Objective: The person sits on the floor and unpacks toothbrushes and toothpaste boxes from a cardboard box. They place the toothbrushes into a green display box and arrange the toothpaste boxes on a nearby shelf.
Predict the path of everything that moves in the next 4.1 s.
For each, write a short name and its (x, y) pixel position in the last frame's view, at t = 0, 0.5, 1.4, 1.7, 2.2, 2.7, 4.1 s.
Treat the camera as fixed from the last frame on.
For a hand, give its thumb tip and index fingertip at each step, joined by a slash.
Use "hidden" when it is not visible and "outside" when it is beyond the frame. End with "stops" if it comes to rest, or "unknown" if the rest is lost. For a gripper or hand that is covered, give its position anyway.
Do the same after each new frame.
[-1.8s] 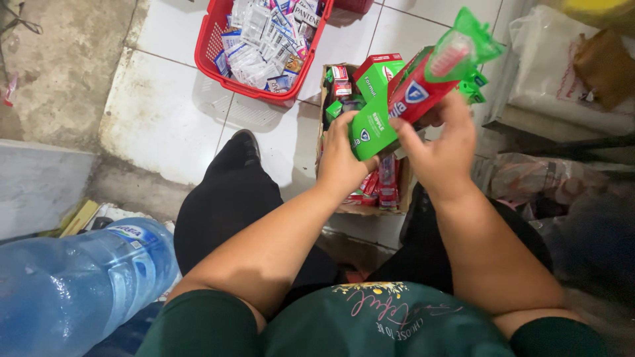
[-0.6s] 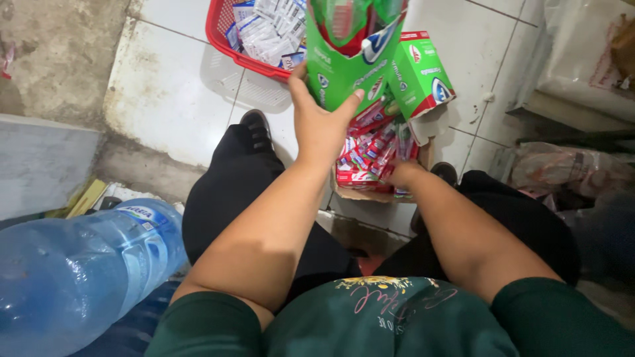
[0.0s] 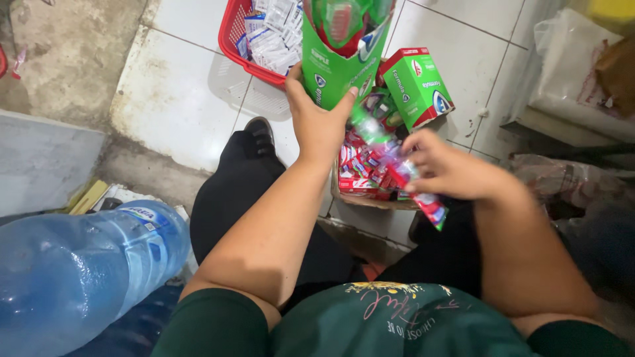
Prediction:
green Formula display box: (342, 60) (411, 121) (412, 124) (412, 124) (349, 81) (351, 78) (383, 104)
red and green toothbrush pack: (399, 167) (573, 75) (515, 76) (476, 86) hidden hidden hidden
red and green toothbrush pack: hidden hidden hidden hidden hidden (397, 160) (425, 84)
left hand: (354, 91)/(304, 63) (398, 153)/(369, 108) (395, 159)/(377, 109) (396, 157)/(375, 107) (357, 111)/(313, 81) (356, 106)/(311, 75) (372, 120)/(341, 97)
right hand: (409, 191)/(404, 156) (506, 87)/(538, 77) (535, 89)/(618, 42) (480, 101)/(486, 86) (404, 127)/(406, 107) (396, 178)/(394, 163) (450, 115)/(459, 110)

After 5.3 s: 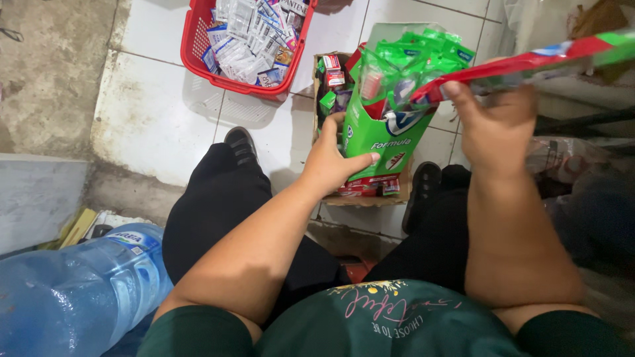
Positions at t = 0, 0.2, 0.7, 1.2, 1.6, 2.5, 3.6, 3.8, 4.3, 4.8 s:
green Formula display box: (387, 131) (388, 135) (382, 130) (383, 124) (351, 105) (317, 81) (364, 106) (382, 137) (387, 139) (390, 135)
red and green toothbrush pack: (526, 65) (514, 60) (460, 59) (452, 97) hidden hidden hidden hidden hidden hidden
red and green toothbrush pack: hidden hidden hidden hidden hidden (357, 153) (479, 80) (534, 80) (482, 84) (487, 101)
left hand: (375, 159)/(346, 115) (377, 162)/(350, 117) (372, 154)/(342, 109) (374, 159)/(346, 111) (351, 130)/(311, 96) (317, 107)/(277, 88) (353, 129)/(320, 87) (369, 158)/(344, 114) (377, 168)/(354, 120) (373, 169)/(357, 120)
right hand: (448, 88)/(464, 76) (424, 92)/(458, 72) (430, 100)/(522, 33) (470, 86)/(500, 34) (402, 122)/(421, 83) (343, 183)/(336, 174) (456, 126)/(454, 70) (451, 111)/(465, 92) (406, 128)/(416, 97) (523, 93)/(597, 58)

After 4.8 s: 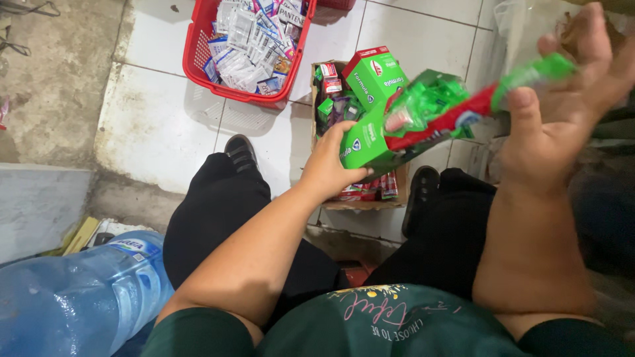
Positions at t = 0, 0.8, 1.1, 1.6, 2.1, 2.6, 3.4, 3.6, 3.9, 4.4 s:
green Formula display box: (385, 139) (387, 141) (389, 135) (428, 128) (556, 252) outside outside outside outside hidden
red and green toothbrush pack: (476, 104) (438, 115) (421, 106) hidden hidden hidden hidden hidden hidden hidden
left hand: (369, 171)/(354, 125) (373, 174)/(355, 125) (376, 165)/(354, 117) (413, 164)/(391, 98) (516, 298)/(533, 181) (453, 174)/(444, 115) (413, 163)/(406, 114) (424, 160)/(416, 109) (431, 142)/(413, 88) (270, 46)/(278, 48)
right hand: (508, 96)/(574, 63) (420, 130)/(455, 86) (429, 131)/(440, 81) (500, 175)/outside (593, 326)/outside outside outside outside outside (491, 153)/(491, 121)

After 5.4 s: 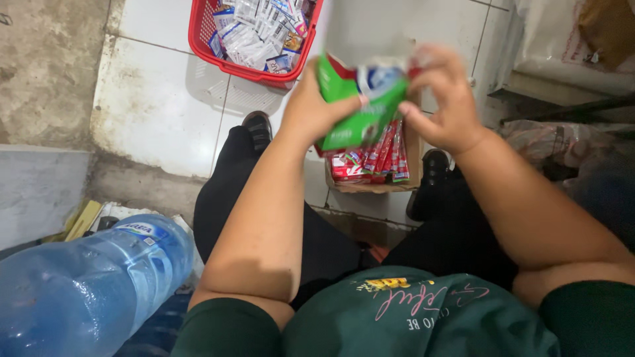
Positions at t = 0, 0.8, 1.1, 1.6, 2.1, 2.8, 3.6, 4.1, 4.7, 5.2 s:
green Formula display box with torn edge: (359, 101) (305, 53) (352, 84) (388, 123) (327, 62) (332, 64) (387, 126) (340, 75) (312, 63) (345, 72)
red and green toothbrush pack: hidden (387, 118) (511, 54) (411, 97) (325, 18) (335, 22) hidden hidden hidden hidden
red and green toothbrush pack: hidden hidden hidden hidden (361, 106) (457, 60) (409, 95) (346, 36) (308, 26) (349, 21)
red and green toothbrush pack: hidden hidden hidden hidden hidden hidden hidden (383, 134) (378, 131) (510, 36)
left hand: (363, 101)/(323, 52) (323, 83)/(269, 51) (347, 115)/(315, 64) (367, 146)/(357, 85) (330, 81)/(286, 44) (335, 92)/(293, 45) (371, 153)/(362, 94) (341, 103)/(303, 53) (318, 85)/(273, 46) (343, 99)/(304, 49)
right hand: (408, 109)/(418, 96) (423, 88)/(420, 86) (634, 55)/(623, 43) (441, 76)/(445, 70) (372, 122)/(382, 92) (507, 45)/(501, 43) (411, 90)/(427, 66) (418, 80)/(429, 67) (370, 142)/(375, 138) (479, 72)/(486, 57)

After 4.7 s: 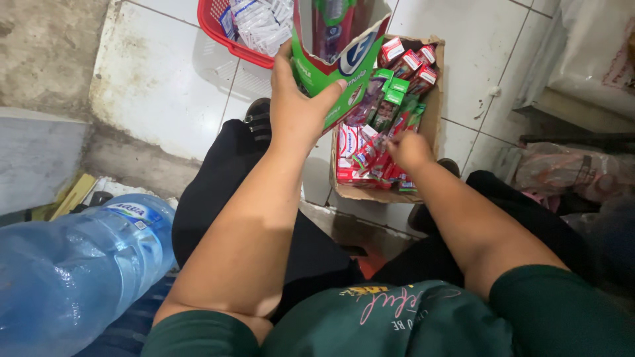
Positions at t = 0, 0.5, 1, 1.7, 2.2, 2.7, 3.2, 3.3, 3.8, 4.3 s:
green Formula display box with torn edge: (335, 61) (370, 74) (405, 126) (398, 101) (338, 43) (341, 41) (356, 63) (364, 66) (368, 79) (341, 55)
red and green toothbrush pack: (334, 22) (379, 19) hidden hidden hidden hidden hidden hidden hidden hidden
red and green toothbrush pack: (395, 134) (572, 53) (514, 46) (441, 74) outside (368, 8) hidden hidden hidden hidden
purple toothbrush pack: (365, 104) (365, 104) (365, 104) (365, 104) (365, 104) (380, 97) (534, 57) (521, 68) (423, 78) (380, 44)
left hand: (340, 86)/(295, 40) (365, 102)/(328, 46) (392, 154)/(378, 90) (385, 132)/(367, 69) (343, 82)/(292, 32) (349, 83)/(304, 25) (353, 100)/(331, 38) (357, 109)/(343, 46) (357, 115)/(343, 55) (346, 93)/(309, 38)
right hand: (386, 143)/(390, 140) (520, 85)/(530, 70) (447, 92)/(460, 74) (503, 60)/(533, 29) (381, 111)/(389, 72) (418, 94)/(416, 86) (608, 58)/(608, 51) (558, 58)/(581, 48) (438, 96)/(448, 72) (385, 165)/(368, 142)

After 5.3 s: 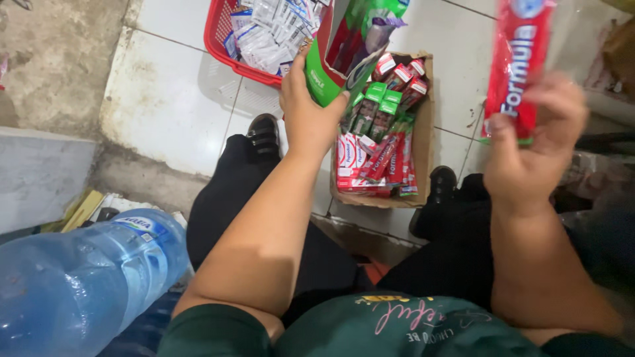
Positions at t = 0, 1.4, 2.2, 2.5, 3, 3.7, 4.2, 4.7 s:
green Formula display box with torn edge: (337, 61) (394, 116) (337, 70) (340, 70) (333, 64) (380, 107) (389, 112) (361, 83)
red and green toothbrush pack: (518, 61) (431, 104) hidden hidden hidden hidden hidden hidden
red and green toothbrush pack: hidden hidden hidden (374, 153) (379, 147) (534, 75) (427, 104) (386, 68)
left hand: (344, 99)/(303, 53) (378, 152)/(378, 94) (344, 93)/(304, 45) (347, 95)/(299, 47) (340, 91)/(289, 45) (374, 133)/(356, 83) (379, 145)/(369, 91) (358, 119)/(334, 69)
right hand: (506, 111)/(527, 99) (439, 115)/(459, 88) (373, 146)/(374, 126) (335, 155)/(347, 150) (330, 163)/(332, 166) (479, 88)/(488, 77) (464, 92)/(473, 78) (427, 97)/(436, 80)

